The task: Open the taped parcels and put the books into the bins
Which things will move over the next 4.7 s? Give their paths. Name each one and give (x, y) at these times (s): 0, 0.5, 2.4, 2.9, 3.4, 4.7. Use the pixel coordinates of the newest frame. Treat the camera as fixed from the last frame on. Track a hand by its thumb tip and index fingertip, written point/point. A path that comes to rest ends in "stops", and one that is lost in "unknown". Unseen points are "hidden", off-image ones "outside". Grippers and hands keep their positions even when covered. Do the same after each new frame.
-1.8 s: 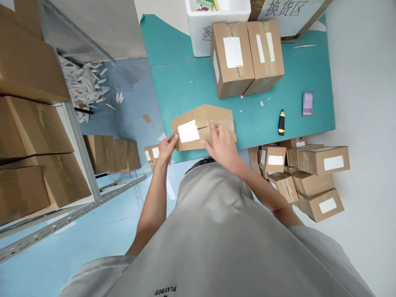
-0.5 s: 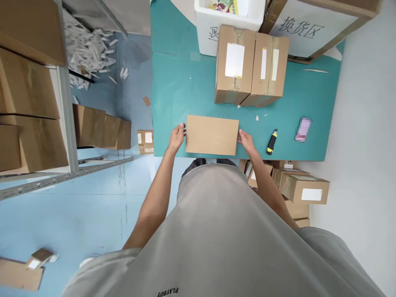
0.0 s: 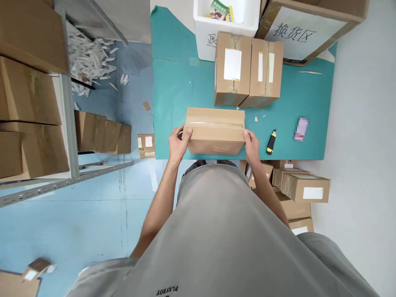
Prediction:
small taped cardboard parcel: (215, 130) (216, 139) (193, 139) (213, 143) stops
yellow and black utility knife: (271, 142) (271, 142) (271, 142) (271, 142) hidden (269, 132)
cardboard parcel with wide white label: (233, 68) (233, 68) (233, 68) (233, 68) (231, 68) (258, 70)
cardboard parcel with two narrow white strips: (265, 72) (265, 72) (265, 72) (265, 72) (266, 72) (293, 71)
left hand: (191, 129)/(187, 126) (193, 138)/(189, 135) unknown
right hand: (245, 130)/(240, 130) (237, 138)/(238, 135) (176, 160)/(179, 141) (241, 135)/(241, 135) (265, 91)/(266, 90) (263, 133)/(265, 129)

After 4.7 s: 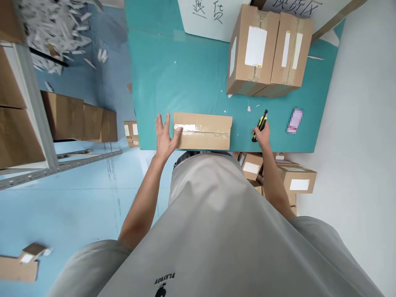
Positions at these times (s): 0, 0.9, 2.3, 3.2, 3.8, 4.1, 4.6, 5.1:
small taped cardboard parcel: (202, 132) (208, 131) (204, 132) (195, 133) (215, 126) (208, 126) stops
yellow and black utility knife: (260, 125) (183, 134) (239, 134) (248, 129) (242, 126) (227, 125) (181, 142) (175, 145)
left hand: (181, 129)/(169, 114) (183, 140)/(186, 121) (189, 124)/(182, 121) (173, 120)/(166, 121) (187, 118)/(186, 120) (179, 110)/(184, 109) (184, 121)/(183, 115) (185, 121)/(185, 115)
right hand: (254, 125)/(257, 121) (187, 134)/(194, 132) (243, 134)/(240, 138) (236, 133)/(240, 136) (230, 127)/(237, 134) (223, 128)/(229, 132) (189, 147)/(191, 134) (182, 151)/(186, 137)

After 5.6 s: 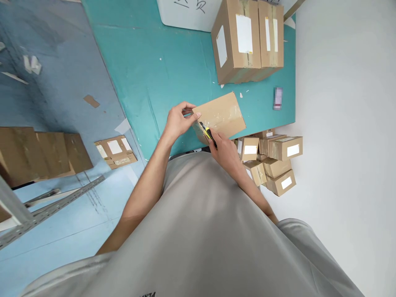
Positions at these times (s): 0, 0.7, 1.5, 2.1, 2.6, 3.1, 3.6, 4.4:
yellow and black utility knife: (209, 135) (214, 147) (248, 122) (243, 122) (242, 121) (243, 125) (254, 119) (246, 109)
left hand: (200, 115)/(196, 110) (201, 115)/(197, 109) (214, 124)/(205, 100) (241, 120)/(239, 115) (240, 120)/(239, 113) (240, 119)/(239, 112) (215, 123)/(201, 104) (198, 121)/(196, 118)
right hand: (212, 140)/(208, 128) (219, 154)/(215, 140) (248, 126)/(245, 116) (246, 126)/(241, 114) (245, 127)/(241, 114) (244, 132)/(242, 119) (255, 123)/(249, 121) (247, 113)/(245, 113)

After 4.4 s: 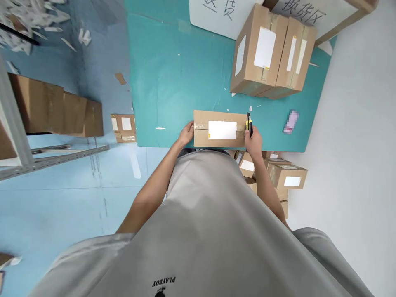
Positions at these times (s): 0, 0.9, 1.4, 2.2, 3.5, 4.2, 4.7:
yellow and black utility knife: (249, 125) (210, 131) (219, 131) (256, 139) (248, 123) (202, 140) (199, 141)
left hand: (197, 122)/(198, 119) (199, 136)/(200, 124) (198, 134)/(197, 123) (201, 132)/(196, 124) (194, 125)/(192, 116) (197, 118)/(195, 112) (196, 118)/(195, 112)
right hand: (248, 129)/(248, 128) (212, 132)/(211, 128) (227, 132)/(223, 132) (264, 143)/(256, 141) (238, 125)/(241, 128) (200, 146)/(204, 133) (197, 148)/(203, 136)

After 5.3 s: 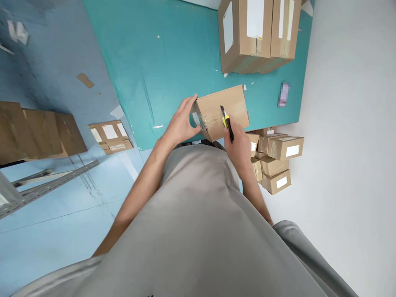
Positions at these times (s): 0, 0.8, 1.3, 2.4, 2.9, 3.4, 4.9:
yellow and black utility knife: (226, 123) (241, 121) (250, 117) (190, 136) (200, 142) hidden (304, 97)
left hand: (206, 123)/(202, 98) (205, 135)/(203, 120) (212, 146)/(205, 122) (206, 139)/(205, 117) (206, 139)/(204, 117) (201, 134)/(200, 114) (243, 116)/(241, 104)
right hand: (227, 129)/(227, 113) (240, 128)/(241, 115) (246, 123)/(252, 111) (215, 141)/(212, 126) (217, 152)/(214, 137) unknown

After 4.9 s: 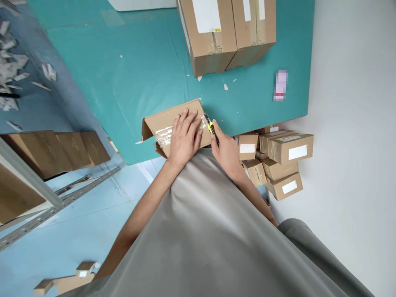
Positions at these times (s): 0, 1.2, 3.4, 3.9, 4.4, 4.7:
small taped cardboard parcel: (176, 129) (177, 130) (184, 131) (203, 115) (177, 118) (176, 120)
yellow and black utility knife: (212, 130) hidden (239, 116) stops
left hand: (204, 131)/(203, 116) (202, 130)/(202, 118) (152, 139)/(157, 140) (168, 115)/(177, 121) (147, 122)/(146, 126) (147, 136)/(152, 141)
right hand: (213, 137)/(212, 119) (227, 152)/(227, 142) (201, 121)/(210, 104) (236, 100)/(230, 98) (205, 108)/(204, 109) (204, 104)/(203, 102)

